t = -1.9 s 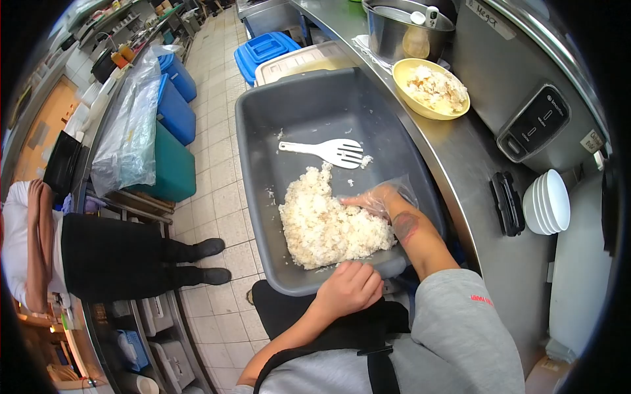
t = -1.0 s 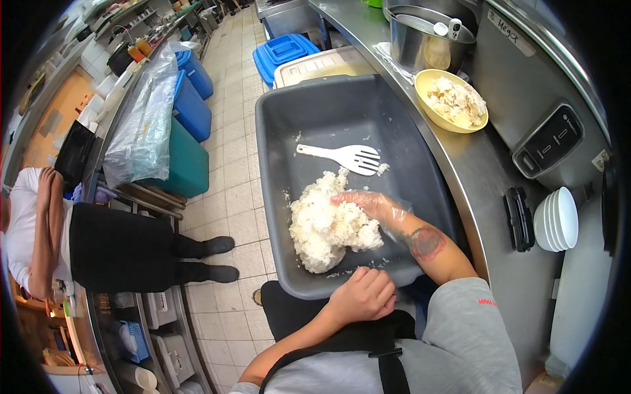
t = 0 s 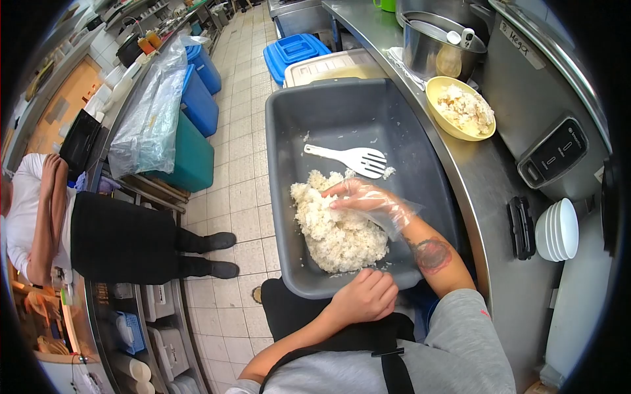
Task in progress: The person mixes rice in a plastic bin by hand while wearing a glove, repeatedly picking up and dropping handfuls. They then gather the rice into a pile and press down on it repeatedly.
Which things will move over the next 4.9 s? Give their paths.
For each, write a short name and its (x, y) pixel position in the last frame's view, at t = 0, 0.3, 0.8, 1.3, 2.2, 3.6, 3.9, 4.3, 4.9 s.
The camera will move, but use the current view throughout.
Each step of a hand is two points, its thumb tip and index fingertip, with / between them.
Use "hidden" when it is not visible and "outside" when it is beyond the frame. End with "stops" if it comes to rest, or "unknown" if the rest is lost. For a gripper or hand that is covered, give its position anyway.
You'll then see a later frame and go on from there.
right hand: (332, 208)/(324, 198) (337, 211)/(339, 203) (331, 205)/(329, 191) (309, 204)/(310, 193) (336, 212)/(322, 201) (346, 194)/(340, 196) (337, 197)/(333, 197) (337, 207)/(338, 206) (336, 222)/(337, 211)

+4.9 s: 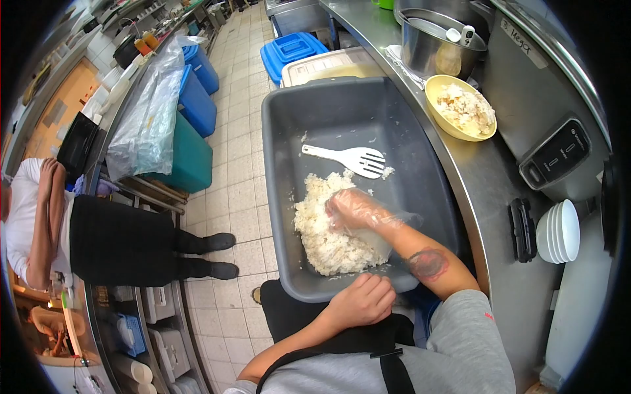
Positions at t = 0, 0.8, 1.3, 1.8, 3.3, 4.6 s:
right hand: (334, 224)/(336, 213) (330, 196)/(332, 201) (339, 177)/(331, 182) (337, 182)/(340, 185) (339, 180)/(338, 179) (340, 178)/(339, 184)

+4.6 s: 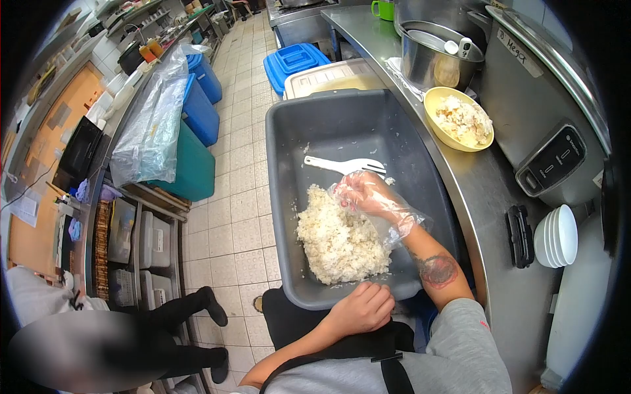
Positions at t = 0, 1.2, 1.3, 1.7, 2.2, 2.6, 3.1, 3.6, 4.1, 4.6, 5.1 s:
right hand: (342, 189)/(340, 195) (341, 188)/(343, 188) (341, 187)/(342, 186) (343, 199)/(338, 196) (448, 81)/(450, 79) (426, 88)/(440, 74) (326, 232)/(316, 223) (330, 206)/(328, 206) (339, 203)/(330, 190) (318, 216)/(326, 220) (329, 206)/(318, 193)

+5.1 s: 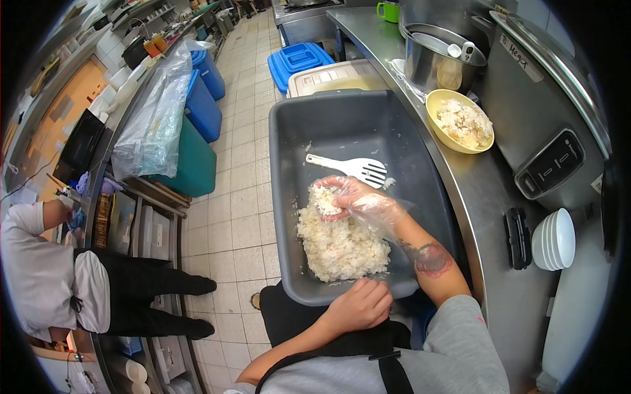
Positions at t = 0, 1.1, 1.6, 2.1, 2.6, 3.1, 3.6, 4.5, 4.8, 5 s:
right hand: (331, 203)/(319, 190) (327, 199)/(322, 193) (324, 193)/(326, 198) (329, 193)/(320, 193) (331, 203)/(324, 195) (327, 201)/(327, 201) (325, 207)/(327, 204) (334, 197)/(318, 183) (335, 182)/(323, 176) (331, 191)/(324, 177)

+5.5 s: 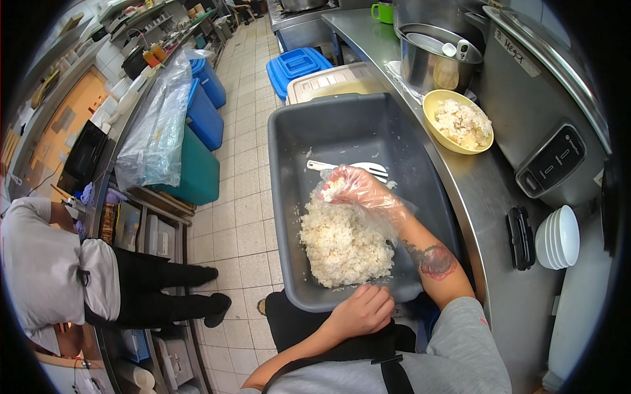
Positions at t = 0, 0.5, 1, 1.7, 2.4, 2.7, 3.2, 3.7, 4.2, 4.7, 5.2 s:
left hand: (387, 311)/(388, 300) (387, 311)/(388, 300) (387, 311)/(387, 301) (386, 311)/(388, 301) (388, 276)/(362, 247) (365, 263)/(359, 258) (388, 289)/(378, 288) (383, 303)/(375, 305) stops
right hand: (333, 196)/(329, 180) (327, 196)/(326, 193) (330, 187)/(329, 192) (382, 136)/(381, 112) (323, 195)/(333, 139) (344, 170)/(319, 164) (357, 161)/(351, 171) (343, 212)/(346, 219) (322, 256)/(319, 254) (340, 189)/(345, 185) (342, 194)/(332, 187)

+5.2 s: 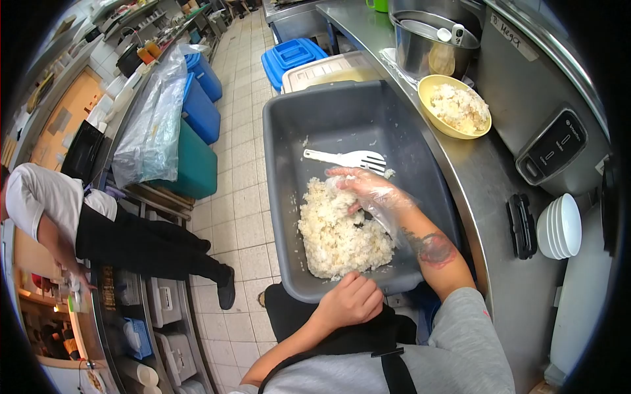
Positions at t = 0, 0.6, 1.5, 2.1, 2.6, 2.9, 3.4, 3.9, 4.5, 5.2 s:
right hand: (338, 182)/(328, 175) (336, 180)/(331, 171) (354, 259)/(360, 241) (336, 206)/(323, 202) (334, 192)/(326, 183) (339, 221)/(338, 215) (315, 206)/(313, 201) (325, 188)/(324, 183) (328, 177)/(332, 183) (334, 184)/(333, 179)

